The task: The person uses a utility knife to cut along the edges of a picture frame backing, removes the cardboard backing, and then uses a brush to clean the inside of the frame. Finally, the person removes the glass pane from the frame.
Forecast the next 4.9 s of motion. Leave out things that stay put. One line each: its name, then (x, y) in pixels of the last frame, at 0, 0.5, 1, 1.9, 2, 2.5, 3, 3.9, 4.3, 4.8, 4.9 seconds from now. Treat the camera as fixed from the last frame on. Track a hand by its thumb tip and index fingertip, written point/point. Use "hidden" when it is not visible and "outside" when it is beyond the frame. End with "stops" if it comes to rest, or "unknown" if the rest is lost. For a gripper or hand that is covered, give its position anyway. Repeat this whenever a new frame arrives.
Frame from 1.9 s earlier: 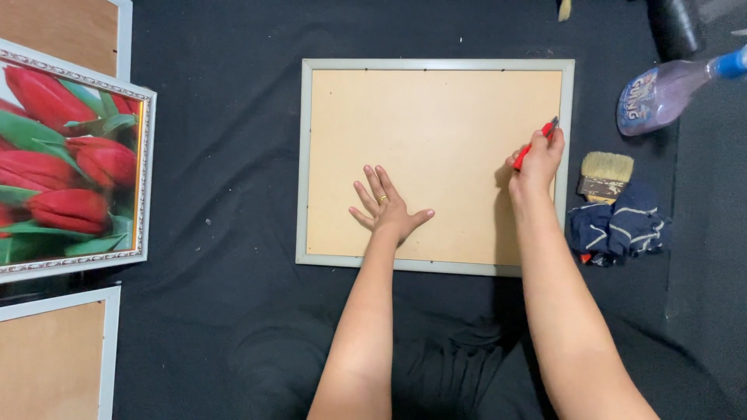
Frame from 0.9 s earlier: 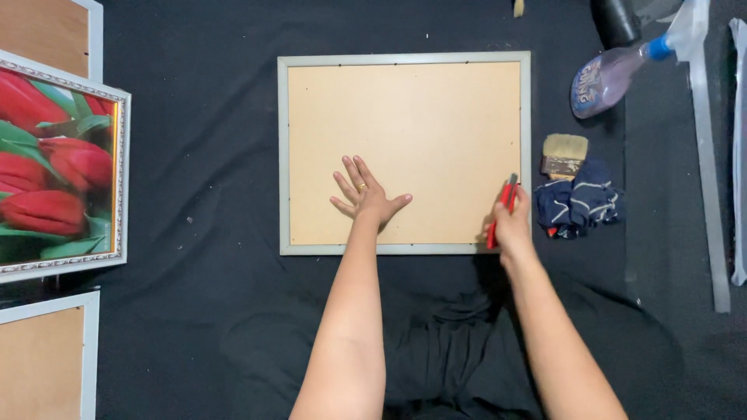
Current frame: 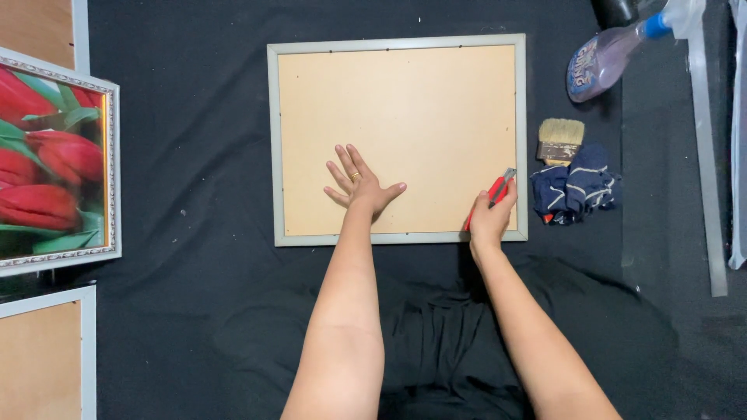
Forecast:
red utility knife: (490, 197) (502, 197) (543, 195) (553, 196) (554, 194) (530, 200) (524, 207) (531, 206) (528, 205) (533, 215) (535, 217)
left hand: (404, 189)/(348, 148) (403, 188)/(347, 147) (402, 189)/(346, 148) (401, 188)/(353, 147) (402, 187)/(366, 153) (468, 243)/(475, 189) (469, 225)/(478, 190) (487, 226)/(510, 184) (486, 213)/(526, 187) (513, 205)/(527, 193) (515, 204)/(530, 191)
right hand: (486, 191)/(515, 180) (502, 185)/(511, 180) (544, 184)/(534, 190) (542, 205)/(547, 202) (547, 200)/(549, 207) (526, 210)/(536, 201) (520, 218)/(526, 211) (544, 215)/(535, 213) (549, 204)/(534, 204) (547, 204)/(537, 217) (546, 206)/(535, 218)

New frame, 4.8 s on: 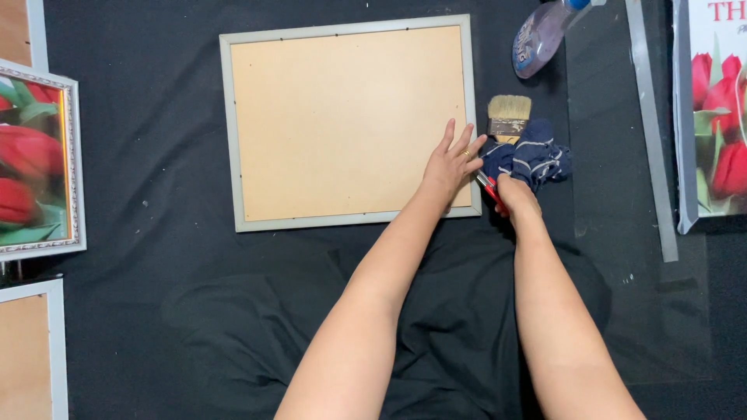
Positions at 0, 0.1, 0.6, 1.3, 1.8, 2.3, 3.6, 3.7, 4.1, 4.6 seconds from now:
red utility knife: (491, 191) (493, 193) (515, 200) (521, 202) (514, 203) (498, 177) hidden hidden hidden (521, 197)
tan backing board: (351, 124) (351, 124) (351, 123) (349, 123) (345, 128) (346, 129) (379, 138) (380, 140) (382, 147) (366, 8)
plain grey picture frame: (351, 124) (352, 124) (352, 124) (349, 125) (345, 128) (344, 131) (363, 128) (362, 130) (353, 142) (357, 153)
left hand: (461, 178)/(476, 166) (462, 176)/(478, 164) (469, 169)/(486, 163) (498, 189)/(483, 160) (481, 184)/(472, 169) (493, 177)/(473, 167) (258, 194)/(237, 199) (261, 195)/(237, 199) (252, 191)/(237, 192) (218, 165)/(218, 169)
right hand: (503, 179)/(496, 193) (503, 181)/(495, 195) (505, 184)/(500, 184) (495, 179)/(503, 189) (498, 174)/(503, 187) (505, 160)/(511, 168) (471, 148)/(464, 146) (470, 148)/(462, 149) (476, 152)/(476, 143) (495, 78)/(488, 56)

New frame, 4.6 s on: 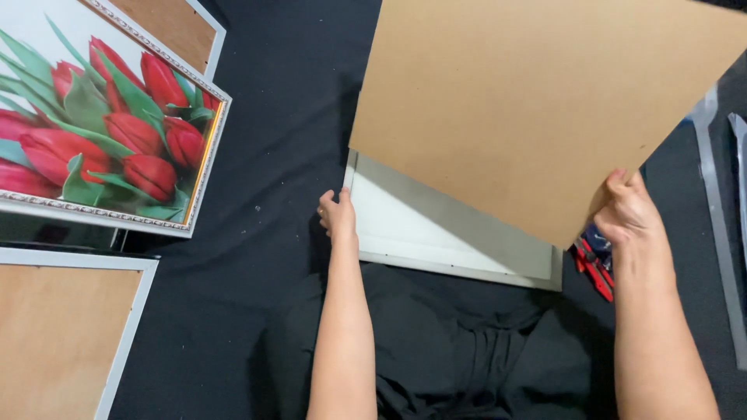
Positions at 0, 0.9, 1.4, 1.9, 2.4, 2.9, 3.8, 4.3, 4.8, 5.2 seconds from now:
tan backing board: (525, 93) outside (469, 19) (454, 47) (454, 47) (454, 47) (454, 47) hidden hidden hidden
plain grey picture frame: (458, 204) (460, 199) (459, 199) (456, 195) (451, 190) (454, 190) (472, 181) stops
wide brush with red-tipped handle: (598, 207) (598, 207) (598, 207) (598, 207) (598, 207) (598, 214) (619, 227) (623, 243) (680, 221) (595, 241)
navy cloth with white stripes: (598, 240) (598, 240) (598, 240) (598, 240) (598, 240) (624, 245) (588, 251) (586, 252) (631, 227) (631, 227)
left hand: (342, 189)/(332, 193) (376, 221)/(333, 201) (374, 220)/(333, 200) (373, 215)/(332, 195) (351, 206)/(321, 206) (346, 225)/(331, 233) (348, 202)/(335, 203) (345, 221)/(339, 218) (356, 216)/(346, 213) (355, 213)/(342, 211)
right hand: (614, 165)/(608, 148) (563, 9)/outside (553, 32)/(557, 24) (592, 163)/(586, 160) (603, 238)/(604, 240) (581, 247)/(596, 247) (626, 222)/(639, 228) (641, 233)/(642, 231) (688, 228)/(693, 223) (578, 243)/(583, 239)

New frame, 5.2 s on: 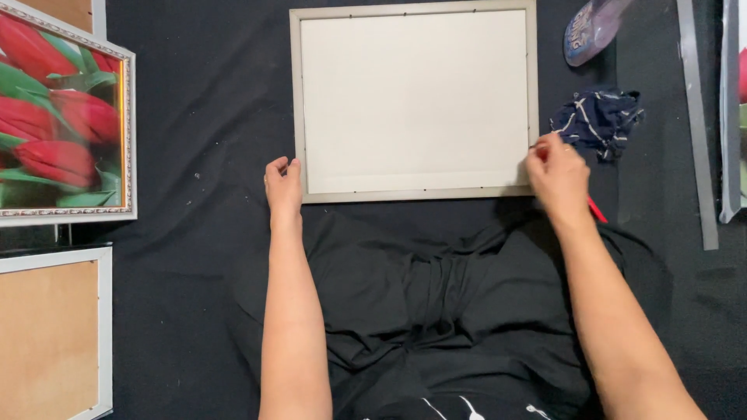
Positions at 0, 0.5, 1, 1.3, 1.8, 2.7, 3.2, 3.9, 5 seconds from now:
wide brush with red-tipped handle: (542, 149) (475, 173) (451, 175) (439, 177) (393, 176) (328, 186) (326, 172) (471, 129) (537, 134)
left hand: (294, 161)/(284, 161) (294, 155)/(284, 154) (288, 172)/(283, 191) (289, 166)/(288, 186) (287, 159)/(274, 170) (264, 153)/(267, 161) (250, 156)/(259, 163) (261, 153)/(259, 161) (269, 150)/(266, 155)
right hand: (533, 153)/(540, 148) (470, 171)/(476, 171) (465, 166)/(469, 162) (435, 180)/(438, 177) (390, 188)/(393, 180) (340, 180)/(341, 176) (328, 176)/(329, 173) (491, 116)/(497, 110) (561, 91)/(568, 99)

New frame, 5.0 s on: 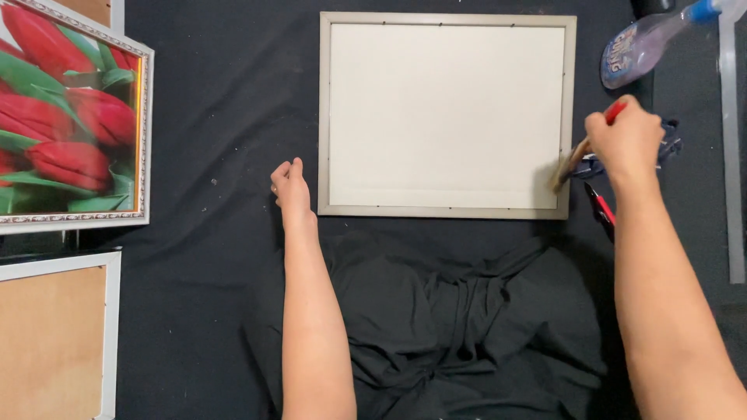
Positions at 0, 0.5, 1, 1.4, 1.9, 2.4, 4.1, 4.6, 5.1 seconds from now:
wide brush with red-tipped handle: (574, 160) (570, 184) (570, 173) (563, 132) (566, 101) (568, 84) (572, 16) (573, 11) (586, 24)
left hand: (293, 161)/(288, 164) (296, 158)/(290, 162) (297, 156)/(290, 161) (300, 158)/(294, 163) (302, 156)/(295, 161) (300, 156)/(294, 160) (305, 147)/(298, 153) stops
right hand: (601, 116)/(607, 124) (595, 144)/(600, 148) (571, 129)/(584, 133) (592, 75)/(598, 88) (585, 71)/(590, 74) (587, 51)/(593, 54) outside outside (628, 17)/(636, 31)

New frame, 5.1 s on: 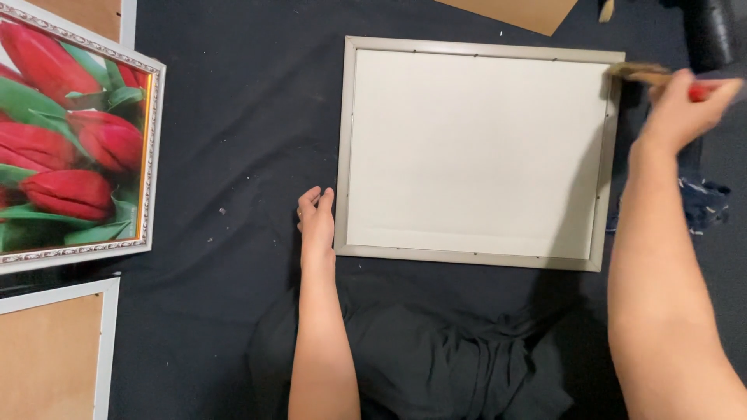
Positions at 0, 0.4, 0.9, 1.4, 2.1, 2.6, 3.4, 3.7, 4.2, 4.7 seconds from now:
wide brush with red-tipped handle: (641, 75) (612, 83) (594, 82) (518, 70) (464, 71) (426, 141) (483, 150) (553, 188) (589, 210) (594, 226)
right hand: (690, 73)/(698, 90) (644, 92)/(654, 99) (620, 92)/(628, 101) (544, 79)/(553, 85) (473, 81)/(479, 76) (424, 176)/(424, 166) (484, 184)/(485, 179) (525, 211)/(541, 188) (571, 223)/(578, 221) (586, 229)/(597, 231)

